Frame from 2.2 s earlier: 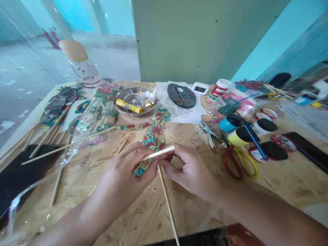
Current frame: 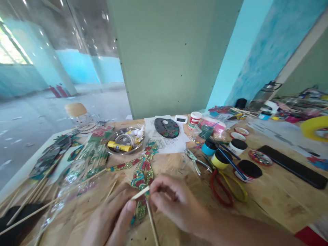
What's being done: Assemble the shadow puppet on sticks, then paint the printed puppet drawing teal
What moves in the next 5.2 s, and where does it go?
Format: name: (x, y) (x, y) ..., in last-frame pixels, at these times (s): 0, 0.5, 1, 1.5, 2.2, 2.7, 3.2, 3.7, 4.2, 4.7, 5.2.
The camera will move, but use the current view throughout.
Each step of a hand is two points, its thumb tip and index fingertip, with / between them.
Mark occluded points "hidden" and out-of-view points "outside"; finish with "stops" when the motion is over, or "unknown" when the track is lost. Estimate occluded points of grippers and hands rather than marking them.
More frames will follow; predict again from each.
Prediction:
colorful shadow puppet: (143, 172) (143, 172) (143, 172) (143, 172) (143, 172) (144, 177) (145, 179) (148, 175) (148, 173) (149, 171) (148, 177)
wooden stick: (140, 193) (144, 191) (143, 189) (145, 189) (172, 231) outside outside outside stops
left hand: (136, 200)/(144, 202) (133, 196)/(141, 199) (134, 195)/(142, 193) (135, 196)/(142, 192) (111, 216)/(121, 195) (138, 211)/(135, 180) (136, 205)/(133, 176) (143, 216)/(145, 182) (143, 212)/(148, 182) (143, 210)/(150, 179) (143, 226)/(143, 191)
right hand: (151, 200)/(151, 202) (156, 191)/(159, 192) (158, 187)/(161, 189) (158, 182)/(160, 188) (167, 174)/(171, 178) (159, 187)/(162, 190) (160, 189)/(163, 191) (158, 193)/(161, 195) (158, 194)/(161, 196) (158, 194)/(161, 196) (159, 192)/(161, 193)

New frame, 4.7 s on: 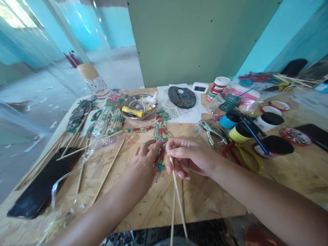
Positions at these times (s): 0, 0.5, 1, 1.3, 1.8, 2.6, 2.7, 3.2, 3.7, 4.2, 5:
colorful shadow puppet: (161, 135) (160, 140) (161, 137) (159, 134) (158, 130) (152, 129) (152, 129) (151, 131) (150, 133) (151, 133) (153, 134)
wooden stick: (179, 199) (179, 198) (179, 199) (182, 198) (181, 193) (186, 188) (187, 187) (188, 194) (183, 192) stops
left hand: (154, 163)/(162, 141) (155, 174)/(155, 150) (145, 164)/(148, 161) (146, 149)/(149, 149) (158, 146)/(159, 147) (143, 138)/(143, 138) (142, 138)/(142, 137) (155, 154)/(159, 151) (158, 155)/(160, 154) (159, 155)/(162, 154) (161, 153)/(164, 155)
right hand: (169, 152)/(172, 155) (171, 151)/(172, 152) (169, 152)/(172, 154) (168, 151)/(171, 154) (168, 148)/(172, 151) (169, 145)/(174, 147) (169, 145)/(175, 148) (164, 156)/(169, 158) (167, 154)/(170, 156) (166, 152)/(170, 155) (166, 153)/(167, 156)

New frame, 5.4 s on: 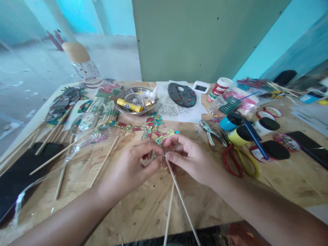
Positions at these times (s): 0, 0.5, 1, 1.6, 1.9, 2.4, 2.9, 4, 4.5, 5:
wooden stick: (182, 202) (170, 203) (171, 201) (181, 204) (180, 206) (177, 203) (175, 205) (170, 204) stops
left hand: (160, 157)/(163, 159) (159, 158)/(162, 164) (157, 157)/(159, 159) (156, 157)/(160, 160) (156, 158)/(160, 161) (158, 155)/(160, 158) (154, 161)/(158, 164) (154, 160)/(157, 162) (156, 162)/(158, 166) (159, 155)/(160, 159)
right hand: (163, 155)/(165, 152) (159, 156)/(163, 155) (157, 161)/(165, 160) (167, 157)/(165, 160) (168, 158)/(166, 162) (167, 155)/(165, 159) (166, 159)/(164, 160) (166, 158)/(164, 160) (164, 161)/(164, 165) (165, 157)/(165, 161)

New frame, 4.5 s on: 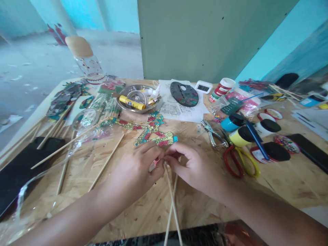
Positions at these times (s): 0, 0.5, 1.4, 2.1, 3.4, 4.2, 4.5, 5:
colorful shadow puppet: (154, 133) (156, 131) (157, 133) (154, 141) (160, 134) stops
wooden stick: (106, 163) (106, 163) (106, 163) hidden (125, 130) (163, 127) (165, 127) (163, 133)
left hand: (158, 160)/(160, 164) (162, 153)/(162, 156) (159, 156)/(160, 161) (141, 144)/(143, 144) (111, 141)/(114, 137) (155, 133)/(155, 131) (158, 133)/(159, 132) (167, 142)/(168, 143)
right hand: (167, 159)/(167, 163) (168, 154)/(167, 159) (167, 159)/(165, 164) (173, 141)/(176, 151) (199, 129)/(194, 130) (187, 135)/(179, 133) (186, 134)/(183, 129) (171, 139)/(175, 136)

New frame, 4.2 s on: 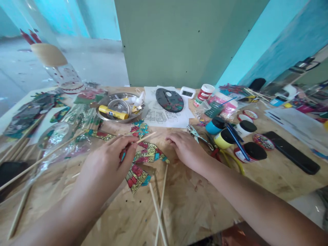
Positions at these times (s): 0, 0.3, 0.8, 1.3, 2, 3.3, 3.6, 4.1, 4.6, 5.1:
wooden stick: (143, 139) (146, 138) (143, 146) (140, 146) (141, 145) (150, 152) (151, 155) (146, 149) (151, 154) (156, 156)
left hand: (137, 146)/(138, 142) (139, 146)/(141, 144) (148, 155)/(150, 155) (148, 156)/(147, 160) (148, 157)/(148, 154) (144, 159)/(145, 161) (146, 159)/(150, 157) (144, 157)/(149, 156) (144, 159)/(148, 158) (143, 164)/(148, 162)
right hand: (174, 142)/(165, 141) (171, 142)/(167, 137) (152, 151)/(156, 147) (156, 153)/(154, 151) (154, 156)/(156, 156) (153, 163)/(152, 163) (151, 161)/(152, 161) (149, 162)/(152, 163) (152, 162)/(150, 163) (154, 163)/(151, 163)

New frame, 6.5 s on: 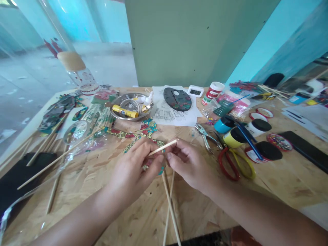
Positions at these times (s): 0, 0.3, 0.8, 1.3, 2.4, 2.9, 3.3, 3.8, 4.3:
wooden stick: (163, 148) (164, 147) (165, 148) (190, 173) hidden hidden hidden hidden hidden
left hand: (157, 156)/(158, 159) (152, 151)/(158, 156) (153, 152)/(160, 156) (155, 153)/(161, 150) (153, 150)/(155, 148) (158, 152)/(159, 153) (157, 153)/(159, 153) (157, 154)/(159, 153) (159, 155)/(161, 154)
right hand: (165, 157)/(167, 158) (177, 147)/(179, 148) (179, 144)/(180, 148) (201, 125)/(204, 130) (168, 149)/(169, 152) stops

